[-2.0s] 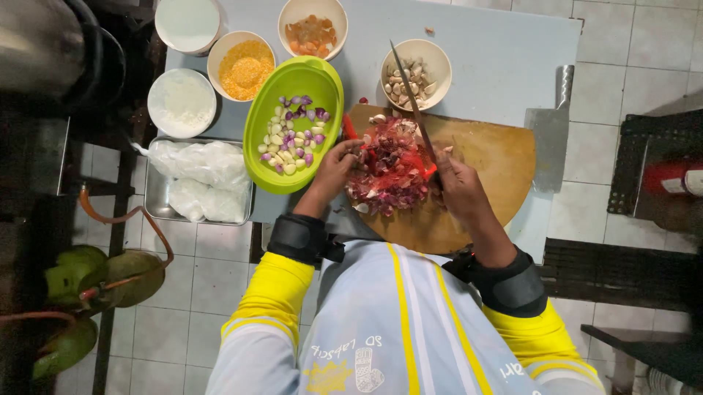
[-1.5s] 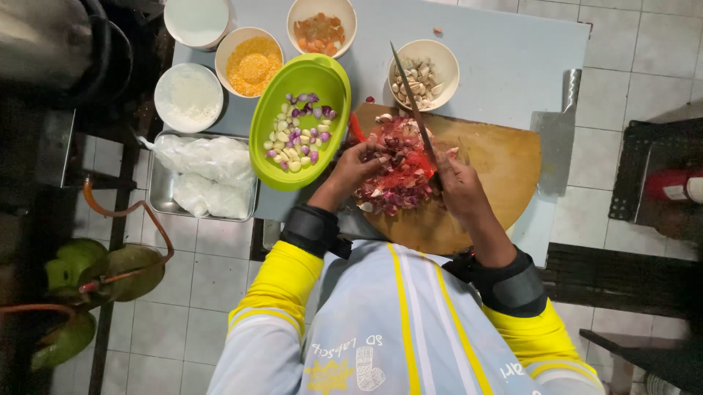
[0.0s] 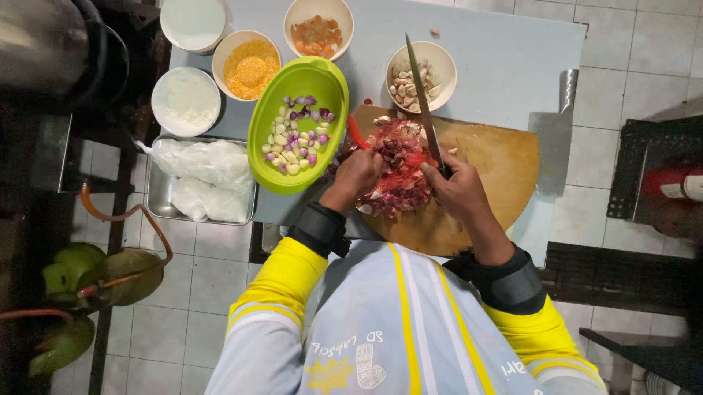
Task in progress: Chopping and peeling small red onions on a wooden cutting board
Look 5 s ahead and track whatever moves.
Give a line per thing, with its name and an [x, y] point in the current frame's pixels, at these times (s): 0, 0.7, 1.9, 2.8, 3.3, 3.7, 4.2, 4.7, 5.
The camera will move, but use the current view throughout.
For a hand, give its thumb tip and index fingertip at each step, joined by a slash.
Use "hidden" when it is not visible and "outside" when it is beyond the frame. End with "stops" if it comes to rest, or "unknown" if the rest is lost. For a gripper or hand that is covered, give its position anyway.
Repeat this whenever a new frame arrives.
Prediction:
long kitchen knife with black handle: [425, 112] [425, 114] [400, 121] [407, 113] [429, 111] [427, 115] [387, 133] [371, 146] [363, 153]
left hand: [376, 163]/[372, 163] [362, 134]/[371, 145] [387, 156]/[394, 159] [380, 156]/[386, 155] [386, 170]/[397, 159] [378, 150]/[385, 154] [384, 178]/[398, 171] [378, 177]/[383, 170] [378, 179]/[381, 169]
right hand: [422, 167]/[420, 155] [424, 167]/[425, 160] [405, 179]/[412, 147] [413, 173]/[416, 137] [416, 170]/[426, 142] [420, 172]/[424, 153] [395, 192]/[392, 164] [407, 188]/[388, 171] [398, 199]/[387, 174]

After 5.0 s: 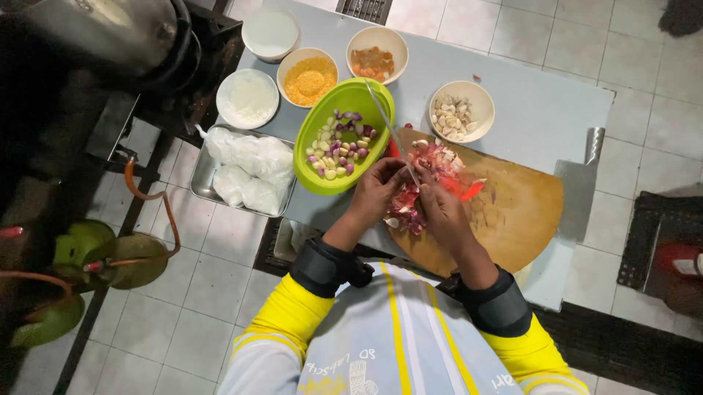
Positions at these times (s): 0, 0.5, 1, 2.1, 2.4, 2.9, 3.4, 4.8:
long kitchen knife with black handle: [398, 143] [385, 148] [386, 154] [392, 142] [383, 149] [375, 147] [405, 136] [384, 154]
right hand: [424, 188]/[415, 168] [411, 190]/[409, 170] [419, 192]/[414, 170] [423, 179]/[414, 183] [417, 184]/[414, 164] [415, 185]/[405, 171] [432, 170]/[416, 179] [419, 188]/[413, 167]

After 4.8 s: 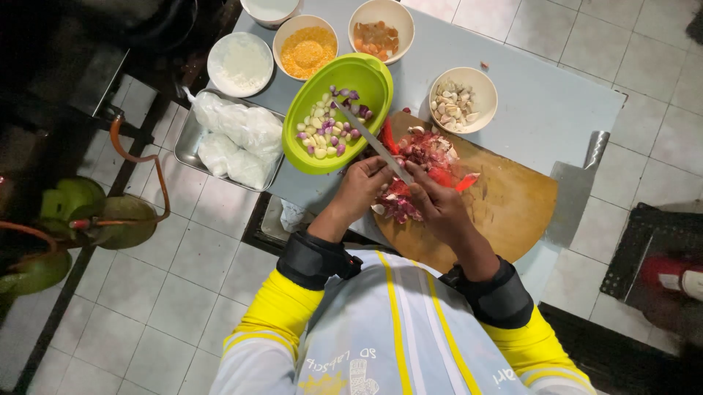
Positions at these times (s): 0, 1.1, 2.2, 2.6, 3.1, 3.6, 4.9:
long kitchen knife with black handle: [380, 149] [381, 145] [385, 143] [394, 130] [381, 149] [401, 132] [410, 133]
right hand: [412, 189]/[409, 166] [414, 187]/[406, 168] [415, 183]/[409, 165] [421, 176]/[409, 163] [412, 187]/[411, 167] [427, 179]/[410, 166] [434, 176]/[424, 199]

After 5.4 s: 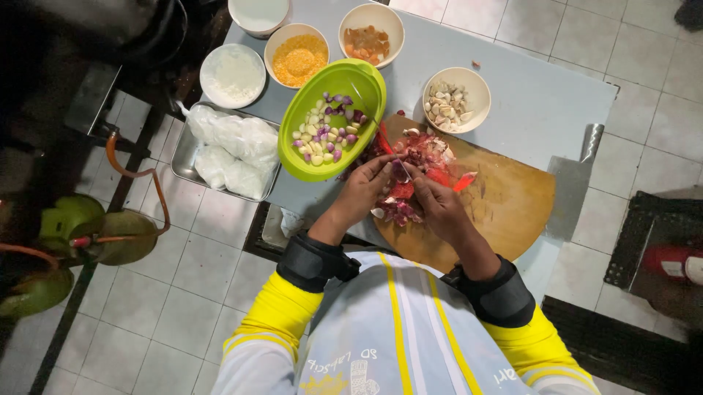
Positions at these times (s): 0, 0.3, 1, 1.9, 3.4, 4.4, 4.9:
left hand: [390, 166]/[403, 159] [387, 164]/[398, 158] [391, 166]/[399, 161] [392, 165]/[400, 160] [391, 168]/[399, 154] [392, 172]/[390, 163] [391, 171]/[387, 163]

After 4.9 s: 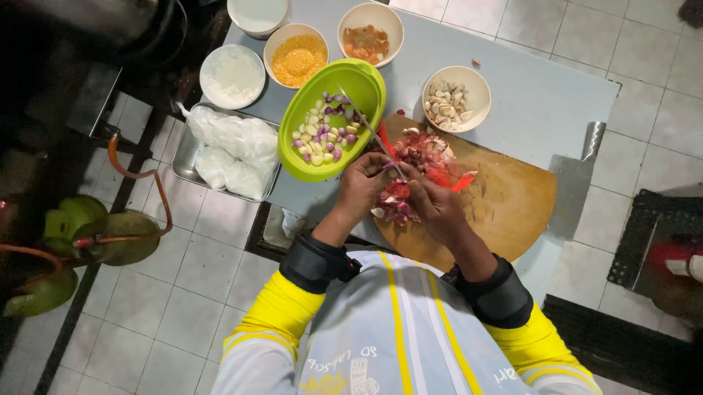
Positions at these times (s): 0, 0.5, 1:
long kitchen knife with black handle: [379, 143] [401, 132] [379, 142]
right hand: [412, 185]/[404, 166] [424, 174]/[412, 159] [411, 185]/[406, 165]

